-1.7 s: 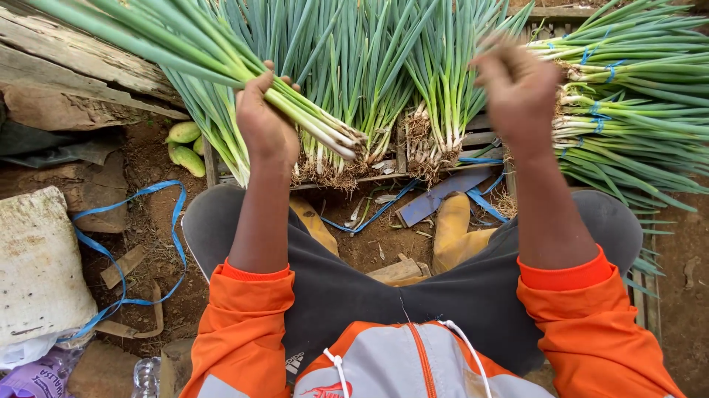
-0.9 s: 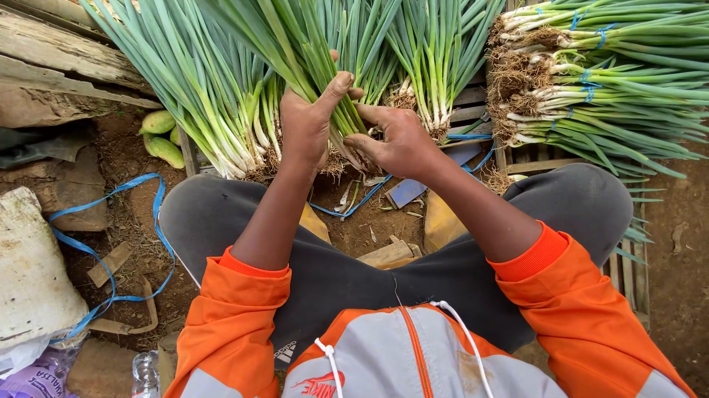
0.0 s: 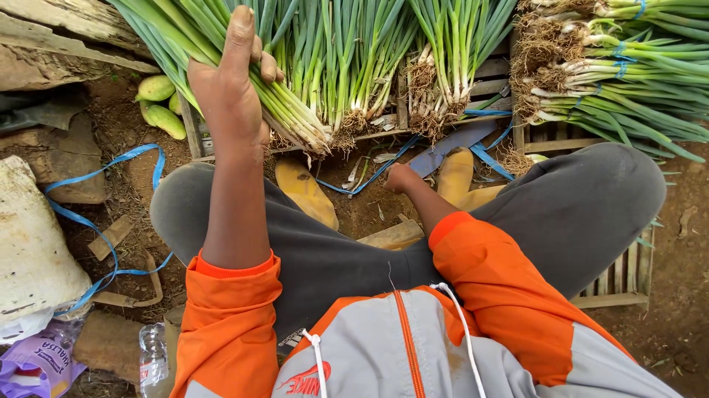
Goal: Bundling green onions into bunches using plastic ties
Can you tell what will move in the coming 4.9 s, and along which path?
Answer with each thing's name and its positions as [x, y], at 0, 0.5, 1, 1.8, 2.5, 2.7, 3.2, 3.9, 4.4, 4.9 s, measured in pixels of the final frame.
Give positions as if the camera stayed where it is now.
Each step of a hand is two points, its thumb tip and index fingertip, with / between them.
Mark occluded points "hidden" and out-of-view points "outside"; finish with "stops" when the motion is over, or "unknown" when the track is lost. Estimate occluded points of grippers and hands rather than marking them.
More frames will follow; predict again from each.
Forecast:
bunch of green onions: [222, 55] [250, 27] [259, 19] [248, 10] [236, 14] [229, 12] [246, 4] [262, 25] [239, 51] [280, 25]
narrow blue plastic ribbon: [485, 113] [485, 113] [485, 113] [485, 113] [485, 101] [483, 100] [494, 118] [454, 127] [481, 119] [481, 119]
left hand: [245, 17]/[255, 37] [281, 12]/outside [288, 9]/[276, 13] [282, 7]/[259, 20] [271, 13]/[256, 19] [261, 19]/[253, 21] [283, 8]/[269, 14] [296, 22]/[262, 27] [276, 43]/[220, 48] [307, 62]/[273, 53]
right hand: [387, 185]/[387, 187] [379, 166]/[391, 173] [416, 156]/[414, 154] [480, 116]/[478, 128] [487, 108]/[487, 124] [495, 107]/[491, 127] [492, 132]/[480, 134] [451, 135]/[449, 135] [396, 158]/[405, 162] [375, 163]/[391, 164]

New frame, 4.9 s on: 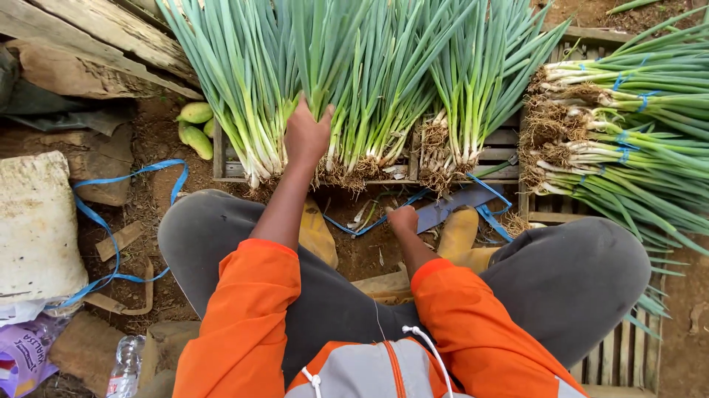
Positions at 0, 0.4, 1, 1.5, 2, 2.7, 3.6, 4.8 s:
bunch of green onions: [319, 77] [329, 79] [333, 87] [332, 102] stops
wide blue plastic strip: [377, 222] [377, 222] [377, 222] [342, 197] [394, 193] [412, 181] [399, 153] [424, 122]
left hand: [337, 111]/[308, 99] [331, 133]/[307, 98] [341, 135]/[306, 104] [378, 127]/[368, 110] [372, 203]/[363, 195] [402, 191]/[402, 189] [408, 144]/[408, 141] [434, 102]/[430, 104]
right hand: [387, 209]/[402, 213] [384, 210]/[400, 217] [387, 214]/[392, 220] [357, 186]/[356, 186] [400, 202]/[394, 200] [414, 199]/[415, 197] [416, 135]/[414, 136] [442, 110]/[437, 108]

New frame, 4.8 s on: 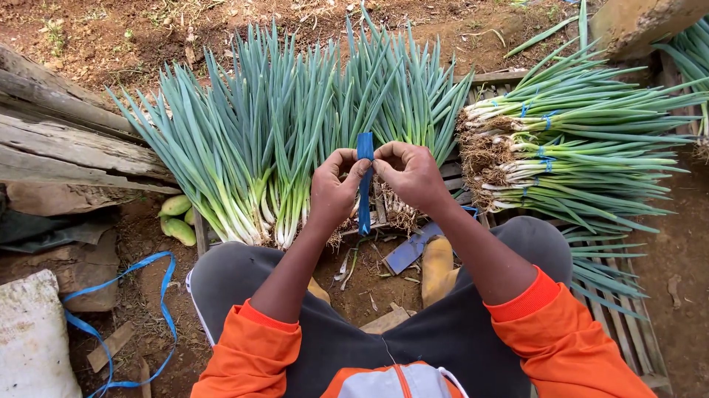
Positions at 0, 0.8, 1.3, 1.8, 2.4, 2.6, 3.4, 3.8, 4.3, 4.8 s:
left hand: [367, 160]/[366, 162] [372, 170]/[367, 171] [373, 178]/[368, 175] [369, 178]/[366, 177] [365, 174]/[366, 175] [368, 171]/[370, 173] [367, 174]/[371, 174] [364, 173]/[368, 173] [361, 170]/[363, 171] [365, 175]/[370, 178]
right hand: [377, 164]/[373, 163] [372, 171]/[372, 170] [376, 174]/[375, 173] [372, 178]/[373, 178] [372, 173]/[370, 173] [376, 172]/[373, 173] [375, 174]/[374, 175] [372, 175]/[369, 174] [368, 171]/[367, 171] [374, 177]/[373, 177]

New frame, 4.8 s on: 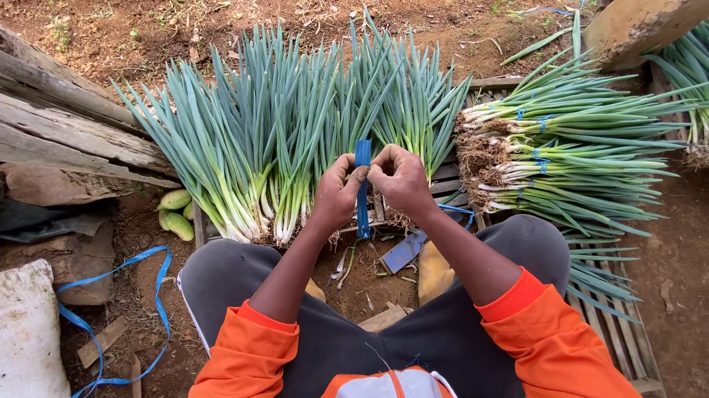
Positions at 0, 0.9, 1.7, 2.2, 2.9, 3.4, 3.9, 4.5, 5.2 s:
wide blue plastic strip: [362, 182] [361, 177] [340, 266] [346, 254] [348, 269] stops
thin blue plastic tie: hidden [424, 142] [471, 182] [490, 171] [481, 177] [471, 182] [463, 134] [465, 177] [469, 158]
left hand: [364, 167]/[369, 170] [344, 172]/[344, 171] [321, 272]/[319, 272] [309, 260]/[306, 257] [321, 281]/[308, 264] [320, 292]/[309, 273] [322, 297]/[309, 272] [318, 294]/[312, 279] [323, 298]/[315, 276]
right hand: [373, 170]/[372, 170] [463, 107]/[465, 110] [566, 101]/[573, 95] [592, 98]/[592, 94] [553, 97]/[553, 93] [541, 98]/[544, 94] [535, 99]/[537, 97] stops

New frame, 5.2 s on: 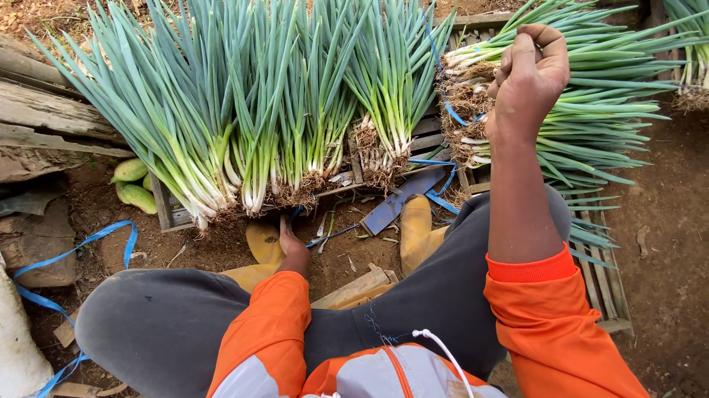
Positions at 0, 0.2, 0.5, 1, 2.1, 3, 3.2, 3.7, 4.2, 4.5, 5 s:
bunch of green onions: [256, 133] [256, 133] [256, 133] [256, 133] [258, 134] [278, 80] [268, 63] [290, 81] [276, 73] [290, 79] [275, 85]
thin blue plastic tie: [450, 111] [441, 135] [418, 109] [439, 133] [430, 146] [375, 155] [363, 141] [337, 141] [350, 88] [321, 117] [347, 112]
left hand: [305, 265]/[296, 242] [298, 247]/[284, 231] [295, 243]/[284, 231] [298, 243]/[291, 228] [274, 163]/[229, 158] [317, 111]/[317, 114] [304, 109]/[315, 99] [330, 133]/[335, 136] [309, 121]/[309, 116] [315, 128]/[286, 120] [301, 134]/[276, 123]
right hand: [521, 37]/[523, 35] [523, 38]/[526, 35] [510, 40]/[513, 38] [509, 40]/[511, 38] [482, 52]/[487, 49] [380, 95]/[373, 94] [370, 91]/[361, 93] [350, 77]/[347, 96] [381, 22]/[375, 29] [328, 108]/[323, 113] [369, 81]/[366, 51]

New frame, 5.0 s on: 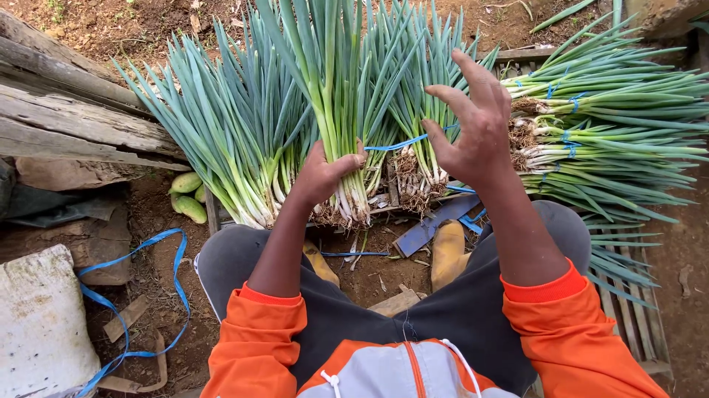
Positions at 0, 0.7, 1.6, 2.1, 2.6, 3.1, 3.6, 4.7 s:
bunch of green onions: [336, 116] [333, 114] [330, 108] [311, 107] [289, 130] [304, 123] [320, 119] [336, 121]
thin blue plastic tie: [401, 144] [376, 145] [377, 138] [364, 150] [405, 185] [345, 134] hidden [377, 170]
left hand: [360, 163]/[331, 149] [364, 157]/[364, 140] [354, 138]/[354, 144] [360, 131]/[371, 144] [336, 125]/[366, 134] [327, 122]/[371, 131] [363, 142]/[378, 153] [370, 164]/[365, 165]
right hand: [429, 119]/[430, 93] [388, 138]/[385, 144] [388, 138]/[382, 140] [366, 164]/[359, 163] [344, 179]/[334, 168] [345, 182]/[340, 173] [359, 194]/[364, 185] [384, 171]/[385, 172]

